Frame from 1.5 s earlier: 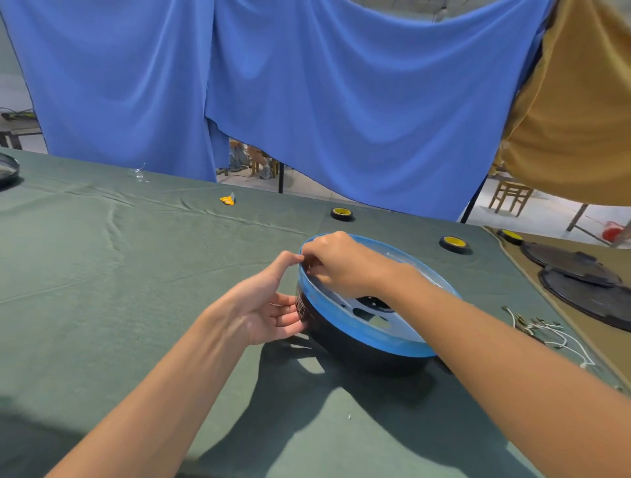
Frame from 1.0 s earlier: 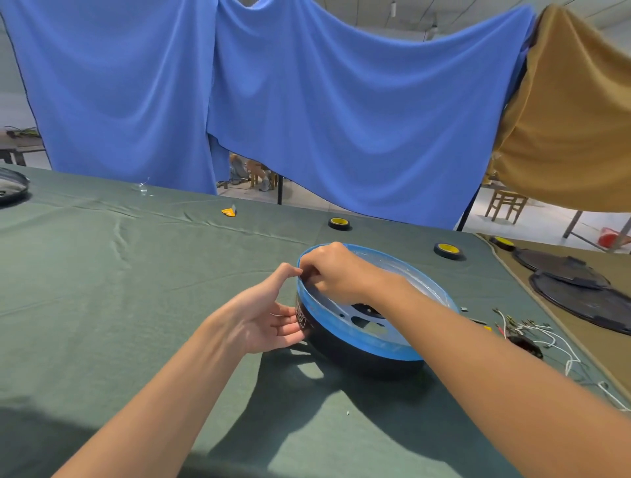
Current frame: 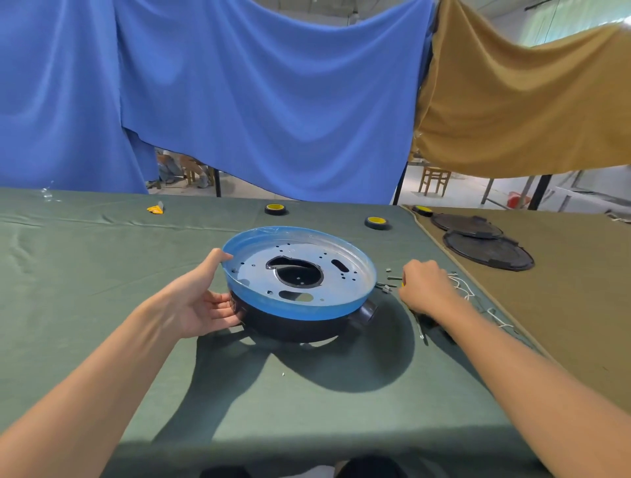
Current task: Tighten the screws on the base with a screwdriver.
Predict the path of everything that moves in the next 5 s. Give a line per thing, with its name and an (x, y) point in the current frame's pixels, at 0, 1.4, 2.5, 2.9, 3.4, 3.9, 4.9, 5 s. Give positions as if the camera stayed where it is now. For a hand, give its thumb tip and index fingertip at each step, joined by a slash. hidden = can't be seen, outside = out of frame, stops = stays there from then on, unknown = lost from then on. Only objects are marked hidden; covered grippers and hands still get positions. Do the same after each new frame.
yellow-handled screwdriver: (404, 282) (387, 284) (394, 280) (392, 278) (296, 246) (239, 230) (230, 235) (231, 234)
left hand: (242, 262)/(246, 296) (244, 268)/(239, 304) (246, 291)/(235, 315) (244, 293)/(235, 304) (231, 247)/(235, 260) (228, 248)/(243, 274) (227, 250)/(231, 284) (228, 249)/(231, 285)
right hand: (406, 286)/(409, 284) (356, 280)/(364, 279) (369, 279)/(373, 274) (367, 274)/(372, 275) (266, 228)/(277, 242) (242, 204)/(246, 199) (225, 223)/(233, 218) (216, 218)/(234, 216)

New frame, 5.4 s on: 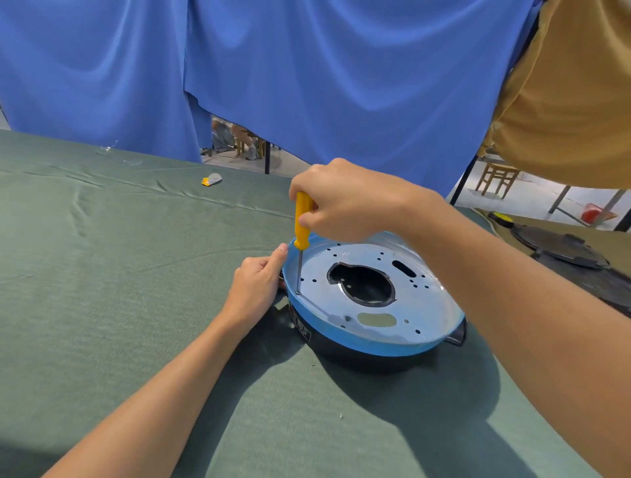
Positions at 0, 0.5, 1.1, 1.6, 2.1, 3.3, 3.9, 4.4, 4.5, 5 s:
yellow-handled screwdriver: (302, 241) (303, 241) (303, 243) (306, 244) (306, 244) (310, 243) (309, 246) (317, 253) (312, 247) (311, 249)
right hand: (310, 212)/(303, 212) (289, 215)/(325, 216) (293, 204)/(298, 211) (284, 206)/(300, 206) (276, 223)/(305, 217) (298, 222)/(315, 226) (305, 242)/(316, 236) (301, 244)/(334, 245) (307, 248)/(319, 242) (301, 235)/(327, 247)

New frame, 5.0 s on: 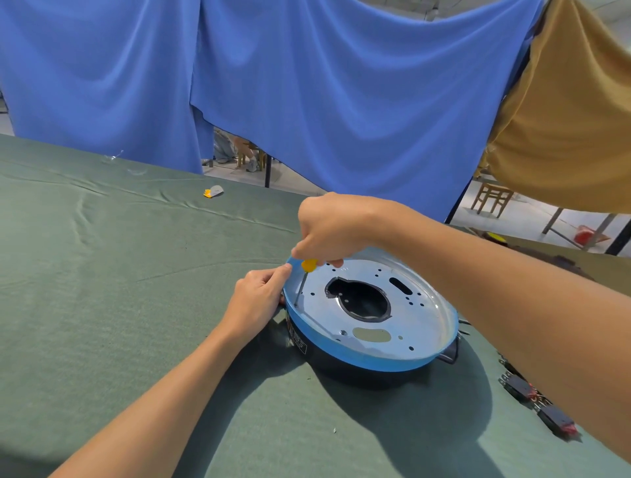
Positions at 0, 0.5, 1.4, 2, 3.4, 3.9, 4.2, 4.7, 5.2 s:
left hand: (288, 263)/(281, 299) (288, 263)/(281, 297) (289, 262)/(294, 298) (290, 261)/(291, 302) (288, 262)/(279, 301) (288, 262)/(286, 303) (288, 260)/(290, 301) (288, 257)/(287, 302) (287, 259)/(276, 303)
right hand: (301, 250)/(326, 262) (295, 239)/(326, 248) (298, 250)/(321, 250) (300, 255)/(317, 252) (293, 250)/(322, 257) (285, 248)/(318, 242) (295, 260)/(308, 245) (305, 258)/(299, 241) (286, 242)/(318, 247)

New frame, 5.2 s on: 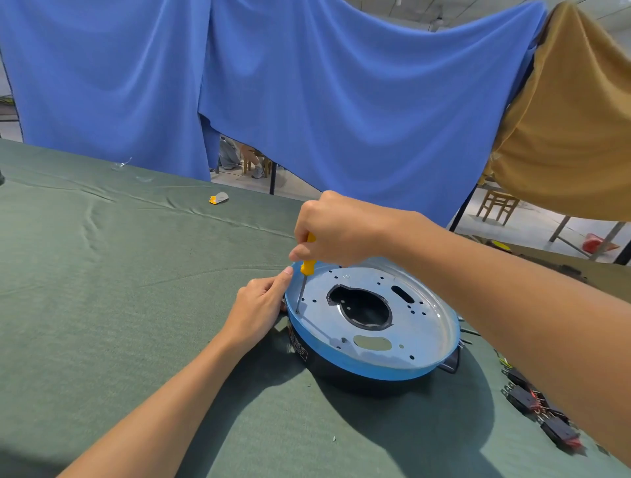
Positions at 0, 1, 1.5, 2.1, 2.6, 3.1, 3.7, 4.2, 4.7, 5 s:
yellow-handled screwdriver: (308, 267) (312, 272) (306, 268) (310, 270) (316, 270) (314, 269) (308, 271) (310, 269) (303, 280) (308, 278)
right hand: (288, 250)/(319, 255) (297, 263)/(327, 263) (297, 242)/(313, 247) (298, 255)/(324, 260) (309, 269)/(312, 256) (310, 247)/(325, 263) (307, 278)/(323, 273) (301, 261)/(311, 270) (298, 268)/(307, 253) (306, 266)/(324, 268)

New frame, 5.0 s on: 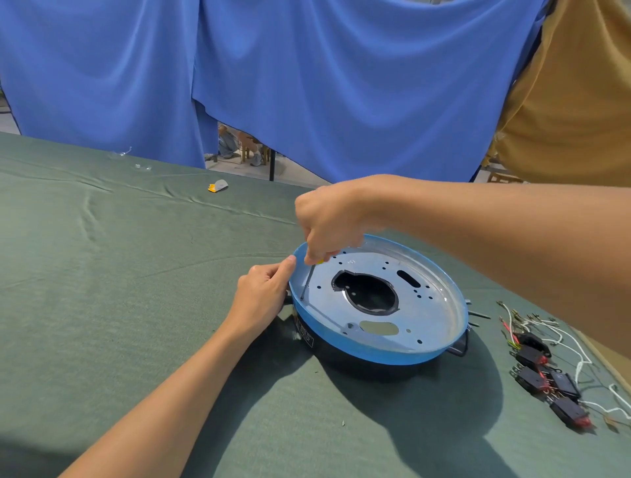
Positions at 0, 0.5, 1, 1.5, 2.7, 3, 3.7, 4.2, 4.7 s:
yellow-handled screwdriver: (313, 264) (317, 262) (317, 257) (311, 268) (304, 248) (302, 247) (299, 247) (308, 249) (304, 277)
left hand: (294, 254)/(279, 295) (292, 254)/(280, 296) (294, 253)/(277, 297) (291, 257)/(279, 297) (309, 256)/(318, 255) (303, 262)/(321, 274) (308, 257)/(317, 258) (306, 257)/(318, 245) (320, 267)/(320, 256)
right hand: (310, 252)/(329, 253) (316, 268)/(334, 260) (304, 251)/(315, 256) (302, 265)/(320, 259) (259, 166)/(305, 201) (294, 168)/(276, 213) (262, 143)/(299, 191) (278, 162)/(302, 199) (293, 168)/(285, 206)

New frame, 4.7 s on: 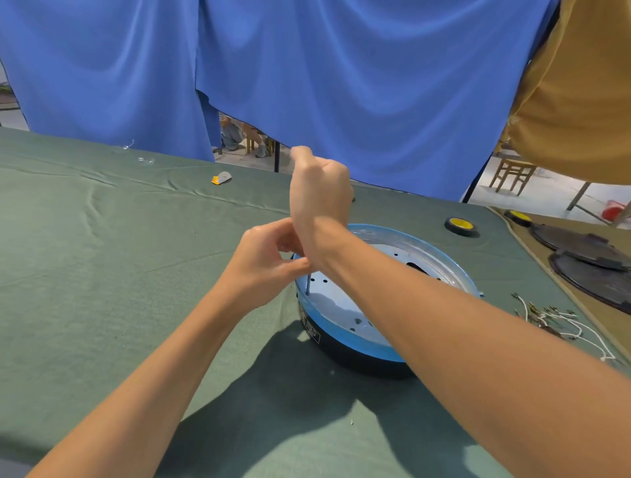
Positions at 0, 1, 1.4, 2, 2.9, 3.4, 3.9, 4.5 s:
yellow-handled screwdriver: (310, 272) (317, 241) (322, 245) (321, 241) (321, 246) (316, 245) (317, 249) (366, 219)
left hand: (326, 260)/(326, 249) (322, 277)/(318, 270) (319, 261)/(322, 273) (321, 267)/(316, 264) (318, 265)/(321, 267) (288, 251)/(300, 224) (294, 248)/(306, 275) (306, 252)/(295, 241)
right hand: (296, 156)/(288, 197) (310, 208)/(335, 214) (301, 236)/(322, 233) (312, 214)/(338, 234) (296, 237)/(324, 233) (286, 222)/(327, 230) (291, 241)/(331, 233) (364, 196)/(385, 211)

